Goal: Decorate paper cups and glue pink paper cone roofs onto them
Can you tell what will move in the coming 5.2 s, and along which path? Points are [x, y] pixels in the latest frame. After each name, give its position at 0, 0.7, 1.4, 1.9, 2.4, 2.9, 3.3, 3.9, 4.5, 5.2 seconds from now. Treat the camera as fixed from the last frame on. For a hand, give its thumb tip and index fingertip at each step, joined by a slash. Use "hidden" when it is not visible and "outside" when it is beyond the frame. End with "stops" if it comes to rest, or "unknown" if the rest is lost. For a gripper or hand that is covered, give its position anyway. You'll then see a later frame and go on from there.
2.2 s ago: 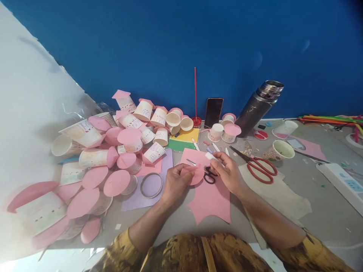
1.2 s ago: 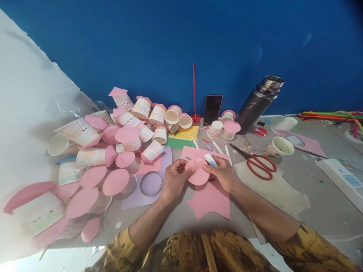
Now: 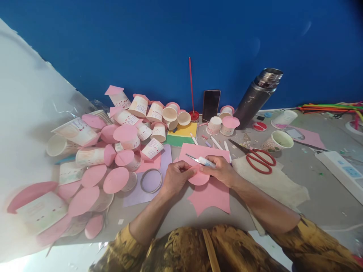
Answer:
pink paper circle cone roof: [199, 176] [199, 180] [200, 179] [200, 180] [200, 180] [197, 174] [198, 176] [202, 177] [203, 181] [202, 182]
left hand: [198, 169]/[190, 175] [199, 172]/[192, 175] [198, 172]/[192, 177] [196, 173]/[192, 179] [198, 172]/[194, 177] [194, 167]/[190, 173] [194, 167]/[192, 175] [198, 173]/[196, 171] [197, 175]/[194, 181] [195, 175]/[193, 181]
right hand: [200, 168]/[209, 170] [199, 168]/[207, 172] [202, 168]/[211, 171] [201, 169]/[209, 172] [200, 168]/[207, 172] [200, 166]/[211, 169] [202, 167]/[212, 171] [204, 166]/[216, 171] stops

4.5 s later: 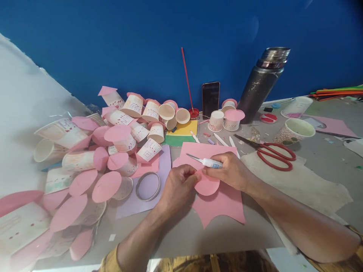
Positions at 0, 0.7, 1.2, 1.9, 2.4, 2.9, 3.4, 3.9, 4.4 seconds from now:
pink paper circle cone roof: [206, 183] [206, 184] [205, 186] [203, 183] [196, 172] [198, 179] [197, 176] [193, 170] [197, 166]
small white glue bottle: [212, 163] [210, 165] [210, 165] [217, 155] [212, 160] [212, 161] [214, 159] [214, 160] [215, 153]
left hand: [198, 175]/[196, 183] [197, 176]/[195, 184] [197, 176]/[195, 185] [200, 178]/[186, 187] [191, 166]/[185, 177] [193, 172]/[187, 182] [195, 171]/[191, 180] [190, 166]/[190, 162] [189, 159]/[193, 158]
right hand: [205, 169]/[221, 172] [205, 170]/[222, 171] [205, 172]/[222, 172] [204, 161]/[220, 170] [201, 167]/[217, 171] [201, 168]/[213, 173] [202, 164]/[216, 171] [202, 157]/[198, 170] [202, 159]/[199, 157]

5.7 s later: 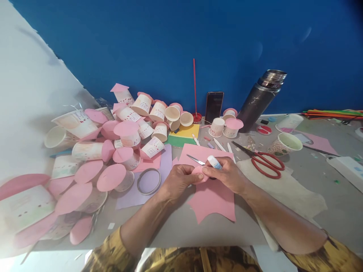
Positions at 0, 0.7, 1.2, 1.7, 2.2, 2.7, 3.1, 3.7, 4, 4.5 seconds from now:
pink paper circle cone roof: [200, 174] [199, 175] [200, 172] [201, 176] [201, 176] [203, 175] [203, 170] [204, 165] [206, 166] [203, 173]
small white glue bottle: [214, 162] [214, 163] [218, 160] [216, 164] [215, 163] [216, 160] [218, 159] [219, 157] [220, 154] [217, 164]
left hand: [207, 176]/[197, 183] [208, 178]/[196, 184] [207, 178]/[202, 179] [199, 170]/[200, 168] [197, 167]/[199, 167] [197, 169]/[200, 173] stops
right hand: [203, 169]/[209, 175] [203, 170]/[207, 176] [205, 166]/[211, 174] [204, 168]/[212, 176] [205, 168]/[214, 176] [205, 166]/[212, 174] [205, 164]/[210, 172] [207, 161]/[214, 170] [209, 160]/[217, 167] [204, 167]/[208, 176]

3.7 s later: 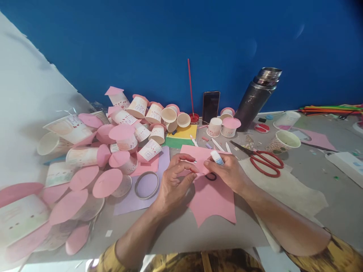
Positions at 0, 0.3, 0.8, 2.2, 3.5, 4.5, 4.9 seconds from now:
pink paper circle cone roof: [202, 167] [204, 168] [201, 175] [200, 178] stops
small white glue bottle: [217, 158] [218, 155] [215, 166] [212, 167] [212, 168] [215, 164] [214, 165]
left hand: [195, 172]/[198, 174] [195, 173]/[198, 176] [195, 171]/[198, 173] [193, 171]/[195, 171] [199, 173]/[196, 183] [203, 179]/[197, 185] [207, 183]/[192, 189]
right hand: [205, 162]/[212, 172] [207, 161]/[215, 168] [202, 169]/[206, 178] [201, 172]/[205, 179] [201, 174]/[209, 180] [203, 169]/[208, 176] [202, 172]/[207, 179]

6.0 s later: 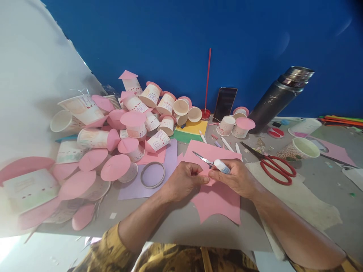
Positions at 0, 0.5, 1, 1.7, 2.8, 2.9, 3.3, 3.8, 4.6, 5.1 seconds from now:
pink paper circle cone roof: [207, 177] [207, 178] [208, 172] [209, 174] [209, 165] [209, 164] [206, 169] [203, 156] [201, 153] [198, 151]
small white glue bottle: [222, 166] [221, 167] [225, 161] [226, 159] [226, 158] [226, 157] [225, 160] [240, 150] [234, 133] [235, 132]
left hand: [212, 180]/[203, 185] [214, 181]/[203, 186] [216, 179]/[208, 180] [206, 160]/[205, 175] [209, 167]/[207, 173] [209, 166]/[210, 172] [211, 169]/[210, 176] [203, 159]/[199, 166] [205, 162]/[202, 159] [202, 160]/[197, 159]
right hand: [208, 171]/[217, 178] [209, 172]/[217, 178] [212, 165]/[221, 175] [212, 166]/[220, 173] [217, 159]/[221, 165] [217, 160]/[221, 166] [216, 163]/[220, 169] [232, 142]/[225, 156] [229, 137]/[232, 136] [223, 149]/[221, 150]

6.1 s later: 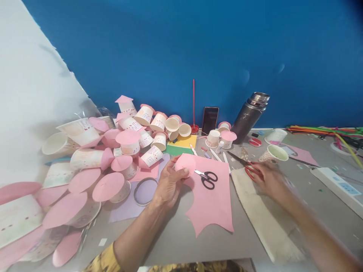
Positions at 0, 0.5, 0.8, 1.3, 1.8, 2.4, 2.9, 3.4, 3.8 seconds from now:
pink paper circle cone roof: [185, 164] [182, 163] [180, 162] [183, 164] [183, 165] [183, 165] [183, 165] [193, 173] [198, 180]
small black scissors: [206, 178] [204, 178] [207, 165] [198, 177] [198, 177] [198, 177] [199, 178] [213, 165] [217, 168]
left hand: [191, 169]/[184, 158] [187, 167]/[179, 157] [186, 167]/[177, 157] [189, 166]/[181, 157] [188, 167]/[180, 158] [188, 167]/[180, 158] [188, 167]/[181, 158] [201, 179]/[191, 163] [198, 174]/[193, 164]
right hand: [253, 172]/[250, 171] [213, 181]/[215, 182] [211, 175]/[208, 177] [202, 187]/[202, 198] [201, 189]/[205, 199] [201, 189]/[206, 199] [202, 188]/[207, 200] [207, 178]/[204, 174] [206, 183]/[209, 180]

